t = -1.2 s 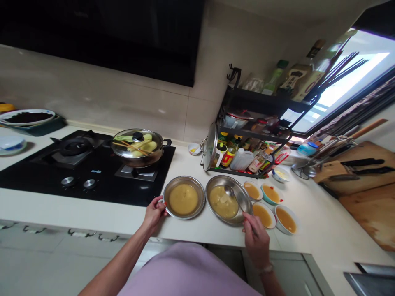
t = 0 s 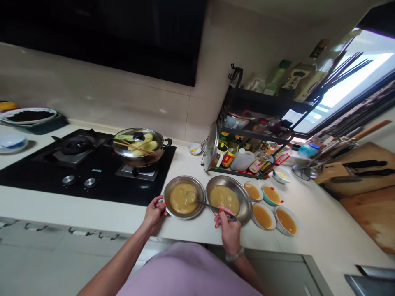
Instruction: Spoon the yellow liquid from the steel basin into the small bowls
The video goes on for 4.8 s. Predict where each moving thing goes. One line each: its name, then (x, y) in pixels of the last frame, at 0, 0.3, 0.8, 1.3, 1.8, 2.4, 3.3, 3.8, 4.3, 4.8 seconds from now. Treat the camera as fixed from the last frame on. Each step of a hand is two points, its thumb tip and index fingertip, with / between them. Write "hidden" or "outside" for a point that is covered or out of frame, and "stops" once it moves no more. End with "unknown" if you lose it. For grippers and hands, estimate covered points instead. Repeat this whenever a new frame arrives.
long-handled steel spoon: (210, 206) (214, 207) (214, 208) (240, 208) (234, 207) (203, 206) (232, 205) (238, 207) (209, 205) (208, 207)
right hand: (221, 210)/(219, 207) (225, 212)/(222, 208) (226, 212)/(224, 210) (252, 214)/(252, 211) (241, 223)/(236, 215) (212, 209)/(209, 206) (244, 209)/(242, 208) (245, 222)/(240, 216) (216, 215)/(211, 209) (219, 209)/(218, 208)

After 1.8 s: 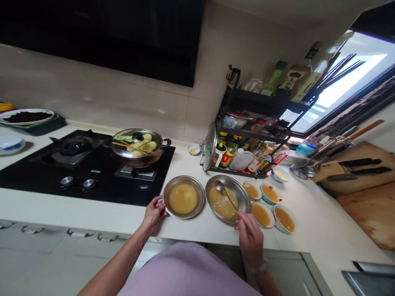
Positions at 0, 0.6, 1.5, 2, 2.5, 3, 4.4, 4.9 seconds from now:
long-handled steel spoon: (233, 206) (202, 205) (231, 204) (237, 206) (208, 204) (207, 206) (224, 206) (204, 203)
right hand: (239, 221)/(235, 213) (212, 208)/(209, 205) (243, 208)/(241, 206) (244, 221)/(239, 215) (215, 214)/(210, 208) (218, 208)/(217, 207) (232, 221)/(226, 213) (209, 208)/(205, 205)

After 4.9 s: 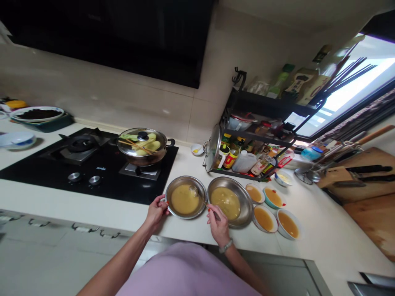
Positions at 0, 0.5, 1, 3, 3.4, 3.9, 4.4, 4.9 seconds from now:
long-handled steel spoon: (206, 204) (209, 207) (235, 207) (249, 209) (245, 206) (215, 202) (218, 203) (231, 202)
left hand: (170, 202)/(166, 196) (171, 202)/(166, 196) (170, 203)/(166, 196) (173, 206)/(167, 209) (177, 210)/(168, 214) stops
right hand: (211, 209)/(207, 206) (219, 210)/(218, 208) (246, 213)/(246, 211) (262, 215)/(260, 212) (253, 220)/(248, 213) (221, 208)/(215, 205) (229, 203)/(223, 202) (247, 204)/(242, 202)

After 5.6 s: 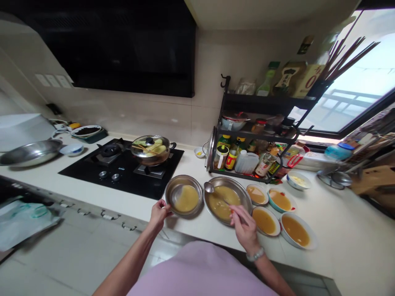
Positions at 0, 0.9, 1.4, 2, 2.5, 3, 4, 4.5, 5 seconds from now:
long-handled steel spoon: (225, 203) (212, 200) (241, 202) (213, 197) (208, 197) (216, 197) (216, 197) (205, 196) (211, 197)
right hand: (233, 214)/(228, 208) (222, 199)/(222, 199) (250, 207)/(248, 204) (221, 206)/(217, 200) (215, 197)/(214, 196) (225, 197)/(225, 196) (227, 208)/(219, 203) (211, 196)/(209, 195) (220, 197)/(221, 197)

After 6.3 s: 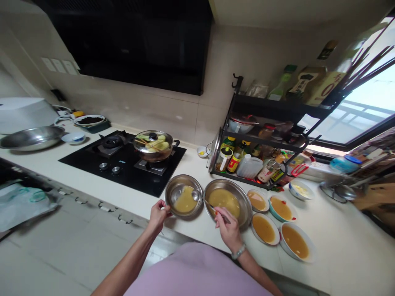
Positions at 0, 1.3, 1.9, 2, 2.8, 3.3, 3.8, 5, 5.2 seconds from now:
long-handled steel spoon: (210, 206) (219, 203) (238, 209) (237, 208) (209, 205) (215, 203) (232, 202) (208, 206) (212, 207)
right hand: (218, 215)/(213, 209) (232, 205)/(232, 203) (245, 222)/(240, 217) (244, 222)/(239, 215) (217, 205)/(216, 204) (224, 204)/(223, 203) (245, 205)/(245, 203) (219, 207)/(217, 206) (222, 207)/(220, 206)

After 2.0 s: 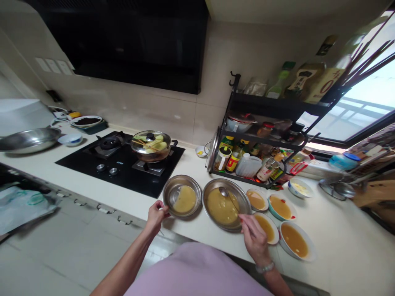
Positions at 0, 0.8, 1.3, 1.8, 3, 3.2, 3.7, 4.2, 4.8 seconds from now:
long-handled steel spoon: (235, 208) (207, 206) (213, 203) (231, 202) (207, 207) (211, 207) (228, 203) (240, 211) (196, 201)
right hand: (242, 222)/(238, 216) (216, 205)/(214, 205) (222, 205)/(222, 203) (243, 205)/(243, 203) (217, 207)/(215, 206) (220, 207)/(219, 206) (239, 207)/(239, 205) (248, 219)/(245, 213) (204, 209)/(196, 205)

